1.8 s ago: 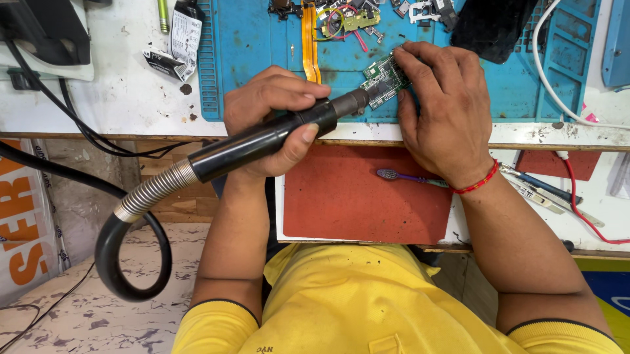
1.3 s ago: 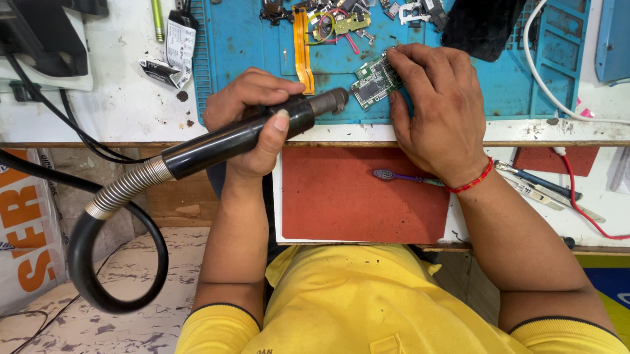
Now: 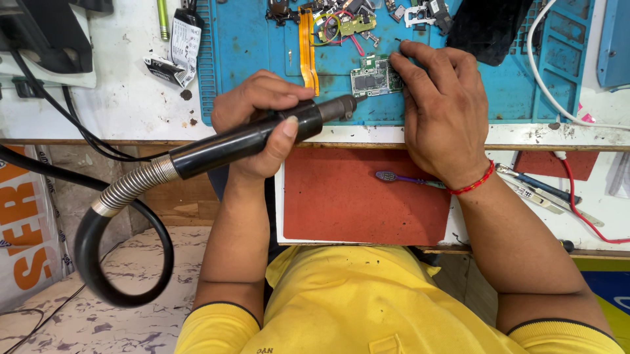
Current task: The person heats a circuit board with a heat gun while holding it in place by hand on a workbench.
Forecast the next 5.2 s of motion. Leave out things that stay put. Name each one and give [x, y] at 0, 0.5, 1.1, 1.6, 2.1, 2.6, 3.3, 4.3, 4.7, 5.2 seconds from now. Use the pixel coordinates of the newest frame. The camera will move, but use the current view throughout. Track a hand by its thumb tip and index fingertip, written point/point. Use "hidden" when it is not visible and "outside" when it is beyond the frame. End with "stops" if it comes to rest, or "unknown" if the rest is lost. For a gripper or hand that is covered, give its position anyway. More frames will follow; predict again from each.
left hand: [294, 115]/[287, 100] [284, 104]/[280, 89] [298, 109]/[293, 94] [298, 117]/[290, 101] [300, 113]/[292, 96] [295, 109]/[287, 92] [297, 118]/[288, 101] [305, 115]/[297, 99] [305, 114]/[294, 98] [293, 112]/[286, 97]

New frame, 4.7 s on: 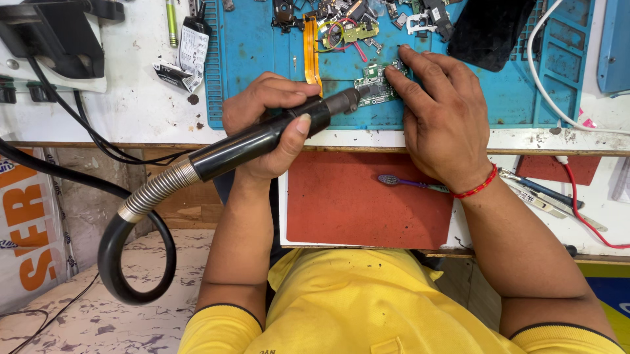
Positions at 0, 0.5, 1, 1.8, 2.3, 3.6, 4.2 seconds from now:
left hand: [309, 117]/[299, 102] [297, 115]/[290, 101] [295, 113]/[289, 101] [294, 111]/[289, 101] [295, 111]/[290, 101] [313, 121]/[303, 105] [317, 126]/[307, 111]

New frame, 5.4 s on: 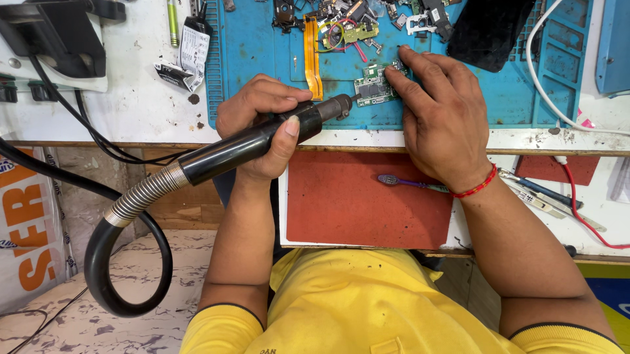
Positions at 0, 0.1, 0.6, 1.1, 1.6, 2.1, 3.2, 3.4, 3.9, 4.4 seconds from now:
black heat gun with hose: [252, 145] [253, 144] [254, 144] [250, 140] [247, 137] [256, 134] [242, 163] [232, 161] [240, 136] [253, 137]
small green circuit board: [379, 85] [379, 85] [379, 84] [379, 84] [380, 84] [366, 92] [362, 116] [358, 108] [368, 90] [370, 88]
left hand: [297, 119]/[289, 107] [296, 116]/[288, 105] [297, 116]/[289, 104] [294, 116]/[287, 101] [292, 114]/[286, 102] [293, 113]/[289, 104] [285, 150]/[283, 136] [277, 144]/[273, 130] [284, 119]/[280, 103] [295, 118]/[288, 101]
right hand: [412, 101]/[389, 71] [411, 102]/[389, 70] [411, 100]/[391, 74] [411, 102]/[390, 71] [411, 101]/[390, 71] [394, 105]/[375, 79] [389, 129]/[370, 103] [389, 123]/[368, 99] [401, 103]/[379, 83] [402, 102]/[383, 79]

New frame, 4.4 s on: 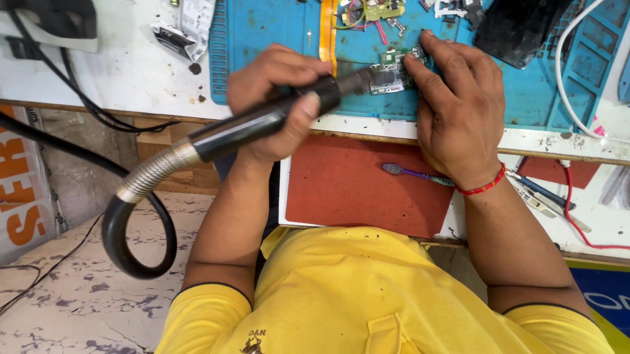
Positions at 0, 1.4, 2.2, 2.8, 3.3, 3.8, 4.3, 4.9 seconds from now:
black heat gun with hose: [268, 119] [283, 121] [279, 115] [283, 120] [280, 117] [273, 120] [276, 116] [273, 113]
left hand: [317, 102]/[310, 81] [331, 108]/[324, 86] [331, 101]/[323, 82] [332, 102]/[324, 84] [329, 101]/[323, 84] [323, 103]/[316, 82] [324, 97]/[319, 80] [323, 97]/[317, 81]
right hand: [429, 91]/[412, 63] [433, 92]/[415, 57] [435, 95]/[416, 60] [435, 96]/[416, 61] [435, 96]/[416, 60] [438, 95]/[425, 57] stops

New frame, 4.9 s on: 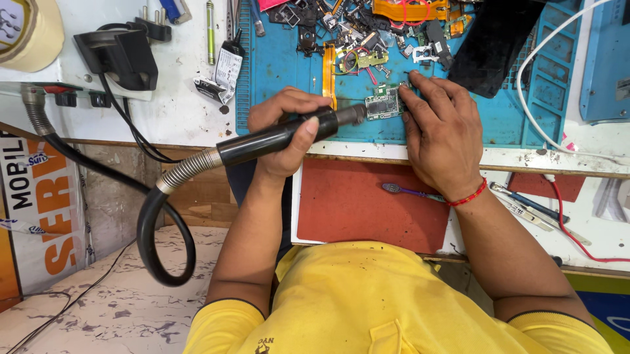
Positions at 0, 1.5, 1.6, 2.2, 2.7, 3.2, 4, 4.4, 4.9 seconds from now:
black heat gun with hose: [280, 138] [280, 141] [277, 142] [280, 139] [281, 141] [288, 139] [288, 136] [292, 137] [287, 138]
left hand: [318, 123]/[314, 113] [313, 124]/[310, 113] [311, 121]/[308, 110] [312, 121]/[310, 113] [310, 119]/[308, 111] [322, 118]/[318, 108] [322, 121]/[320, 109] [332, 124]/[327, 109] [325, 124]/[322, 111]

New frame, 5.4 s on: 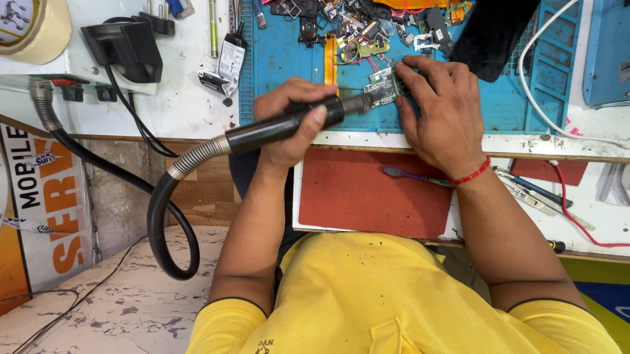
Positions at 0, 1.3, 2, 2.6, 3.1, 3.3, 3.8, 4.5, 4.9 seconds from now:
right hand: [400, 102]/[397, 67] [403, 101]/[393, 68] [417, 99]/[392, 66] [402, 107]/[397, 62] stops

